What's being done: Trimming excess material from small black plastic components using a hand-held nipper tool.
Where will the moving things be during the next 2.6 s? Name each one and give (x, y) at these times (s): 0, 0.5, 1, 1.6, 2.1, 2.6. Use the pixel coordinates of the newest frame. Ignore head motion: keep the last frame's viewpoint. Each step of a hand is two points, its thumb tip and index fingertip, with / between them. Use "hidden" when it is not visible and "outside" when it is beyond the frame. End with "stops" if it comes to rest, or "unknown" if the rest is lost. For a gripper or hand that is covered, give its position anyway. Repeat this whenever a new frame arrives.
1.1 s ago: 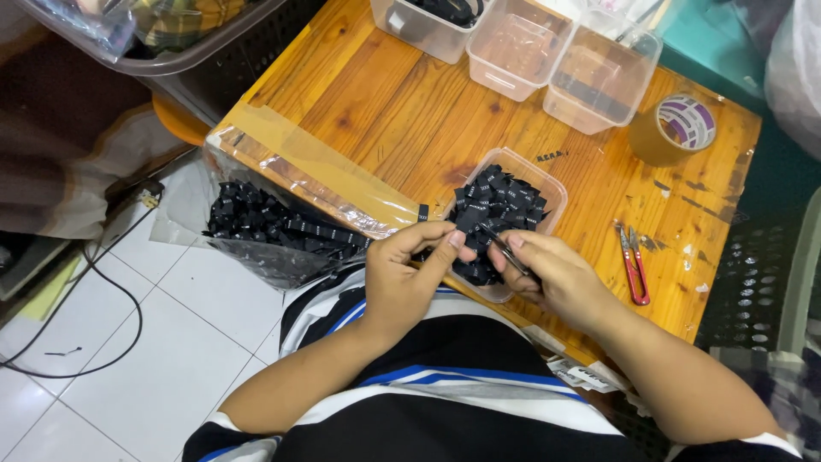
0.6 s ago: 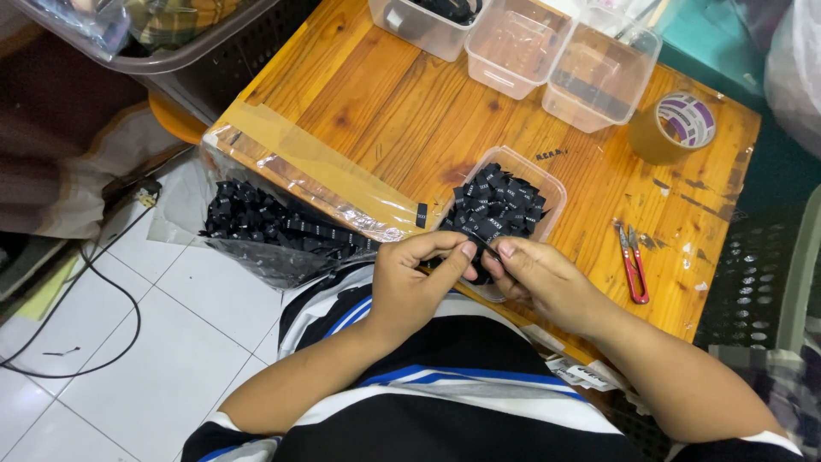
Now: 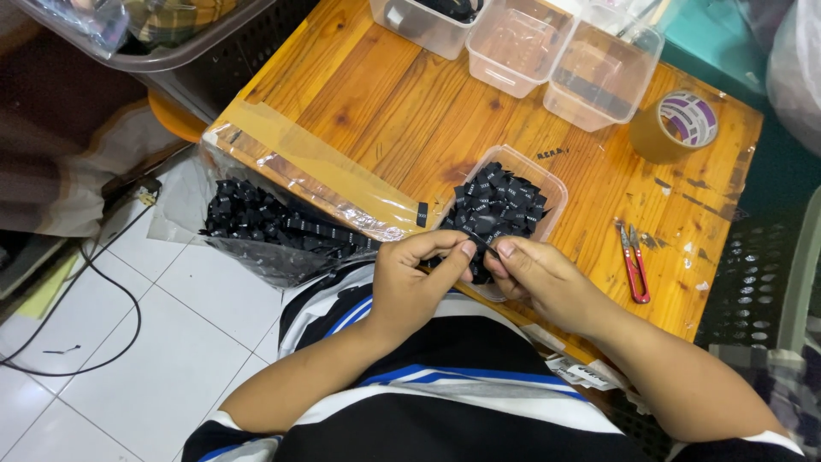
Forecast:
black thread nipper: (493, 252) (493, 254) (494, 253) (561, 215) (549, 220) (511, 248)
black label strip: (466, 239) (473, 244) (479, 242) (497, 240) (496, 244) (459, 227)
left hand: (470, 245)/(477, 246) (473, 250)/(478, 250) (474, 251)/(481, 254) (484, 259)/(488, 255) (482, 256)/(485, 247) (451, 233)/(461, 234)
right hand: (500, 239)/(496, 284) (501, 244)/(501, 285) (500, 242)/(495, 283) (529, 222)/(525, 215) (521, 229)/(516, 229) (513, 236)/(501, 269)

